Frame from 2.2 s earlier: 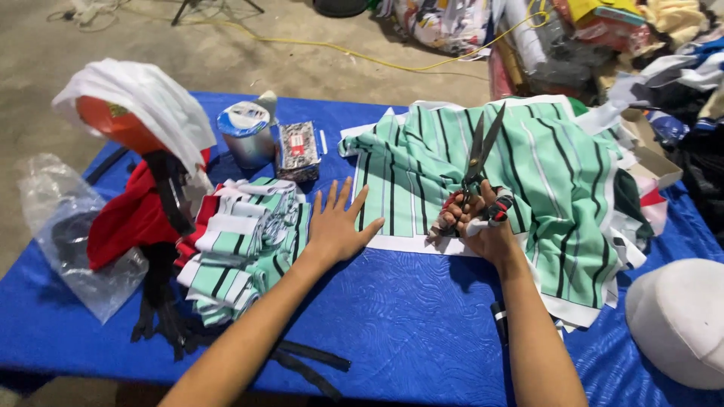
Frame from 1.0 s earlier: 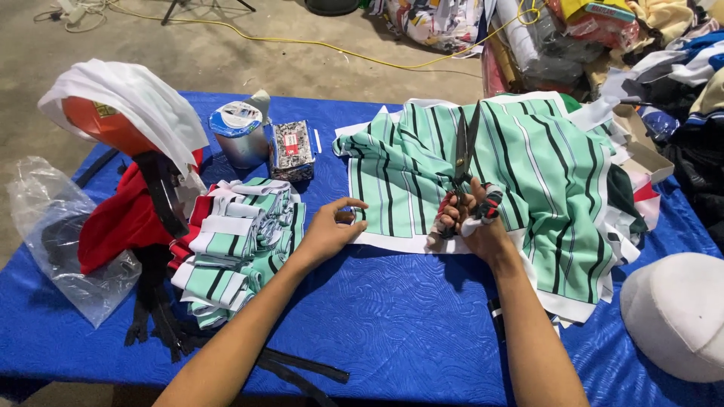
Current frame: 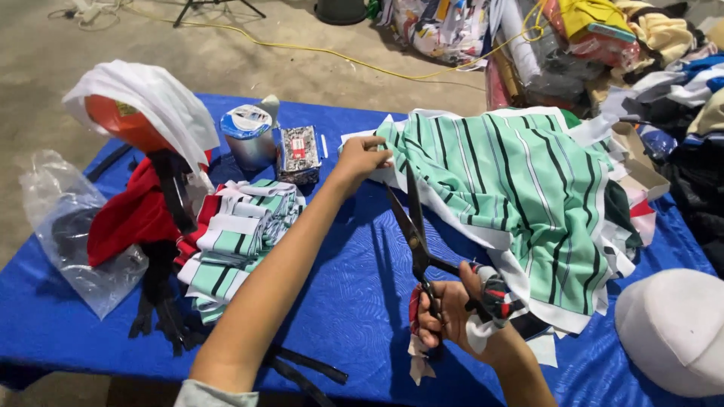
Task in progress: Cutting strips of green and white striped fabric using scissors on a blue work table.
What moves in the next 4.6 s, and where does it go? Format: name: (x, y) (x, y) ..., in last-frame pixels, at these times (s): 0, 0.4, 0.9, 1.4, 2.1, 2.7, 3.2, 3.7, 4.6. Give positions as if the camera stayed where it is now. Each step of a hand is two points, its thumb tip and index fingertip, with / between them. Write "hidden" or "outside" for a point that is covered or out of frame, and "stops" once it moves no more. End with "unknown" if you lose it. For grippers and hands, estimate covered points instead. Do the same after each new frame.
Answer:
large black scissors with cloth-wrapped handles: (420, 256) (402, 256) (402, 260) (410, 262) (412, 266) stops
green striped fabric sheet with white border: (503, 190) (496, 191) (492, 189) stops
left hand: (392, 152)/(386, 140) (373, 198)/(362, 178) (372, 216)/(366, 187) (377, 214)/(374, 205) (379, 217)/(367, 202) stops
right hand: (464, 264)/(427, 311) (428, 254)/(408, 302) (408, 269)/(408, 302) (421, 265)/(423, 306) (421, 269)/(424, 310) (420, 270)/(429, 311) (425, 273)/(434, 315) (427, 272)/(436, 315) (422, 272)/(432, 308)

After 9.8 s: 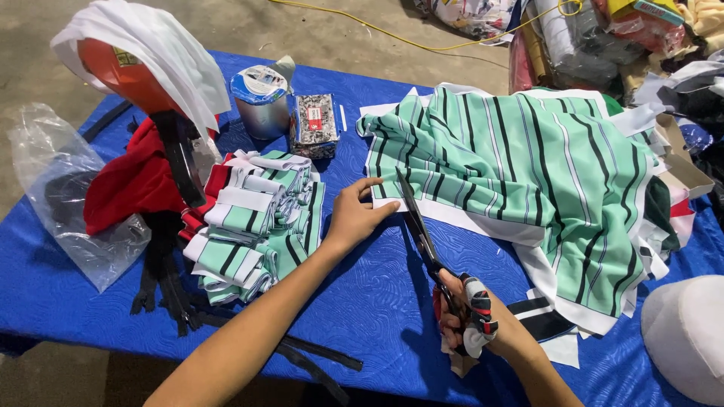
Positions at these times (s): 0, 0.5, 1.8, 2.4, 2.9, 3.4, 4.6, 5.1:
large black scissors with cloth-wrapped handles: (432, 265) (431, 265) (432, 265) (432, 265) (430, 265) (458, 274) (494, 181) (485, 193)
left hand: (397, 205)/(386, 181) (397, 207)/(385, 181) (397, 209)/(385, 180) (398, 209)/(386, 182) (398, 209)/(386, 182) (383, 204)/(374, 177) (401, 228)/(404, 198) (401, 230)/(386, 228)
right hand: (440, 272)/(450, 308) (437, 270)/(447, 308) (440, 269)/(444, 307) (436, 269)/(443, 307) (432, 270)/(446, 310) (483, 290)/(492, 327) (537, 183)/(502, 218) (530, 193)/(490, 235)

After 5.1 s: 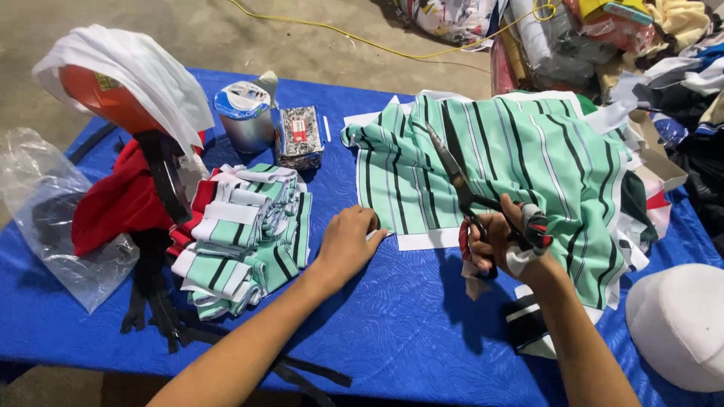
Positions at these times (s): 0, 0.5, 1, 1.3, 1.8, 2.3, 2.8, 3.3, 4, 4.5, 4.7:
large black scissors with cloth-wrapped handles: (464, 194) (449, 288) (426, 321) (428, 314) (439, 301) (428, 324) (417, 305) stops
left hand: (386, 235)/(371, 234) (389, 202)/(381, 195) (391, 227)/(372, 205) (387, 241)/(378, 215) (390, 240)/(387, 230) (387, 232)/(388, 229) (385, 233)/(385, 223) (388, 246)/(387, 232) stops
right hand: (505, 193)/(471, 236) (496, 305)/(461, 351) (458, 335)/(435, 381) (444, 327)/(442, 375) (449, 308)/(448, 353) (462, 389)/(451, 339) (432, 314)/(425, 360) (426, 315)/(426, 361) (424, 313)/(433, 356) stops

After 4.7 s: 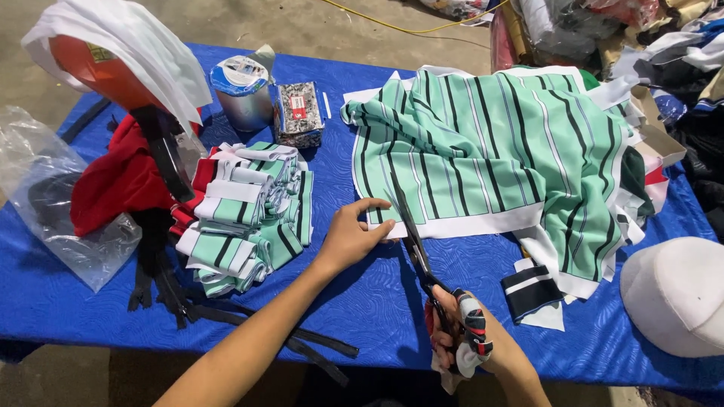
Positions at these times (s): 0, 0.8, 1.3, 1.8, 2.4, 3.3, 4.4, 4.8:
large black scissors with cloth-wrapped handles: (427, 278) (425, 274) (424, 274) (422, 271) stops
left hand: (391, 223)/(391, 206) (392, 223)/(391, 206) (392, 224)/(389, 203) (391, 225)/(389, 203) (391, 225)/(389, 203) (390, 227)/(389, 205) (383, 218)/(377, 201) (386, 204)/(361, 198)
right hand: (434, 288)/(442, 326) (428, 282)/(442, 322) (428, 284)/(438, 323) (429, 281)/(435, 316) (424, 282)/(433, 319) (427, 279)/(433, 311) (429, 271)/(427, 307) (435, 273)/(433, 308)

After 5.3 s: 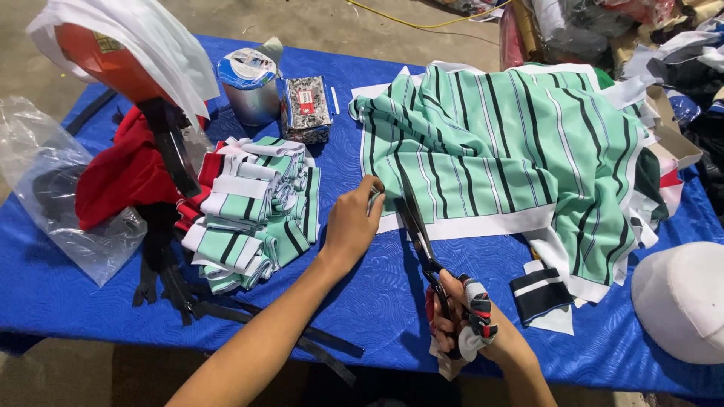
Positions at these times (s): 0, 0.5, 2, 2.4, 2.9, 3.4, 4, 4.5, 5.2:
large black scissors with cloth-wrapped handles: (429, 265) (427, 264) (424, 264) (423, 263) (423, 264) (422, 261) (420, 261) (419, 256) (418, 253)
left hand: (383, 198)/(381, 193) (383, 208)/(379, 169) (387, 212)/(391, 191) (387, 213)/(391, 192) stops
right hand: (439, 272)/(438, 311) (436, 274)/(438, 316) (428, 273)/(437, 314) (428, 273)/(435, 312) (427, 277)/(434, 316) (427, 272)/(435, 310) (426, 272)/(431, 312) (425, 268)/(430, 303) (424, 260)/(431, 298)

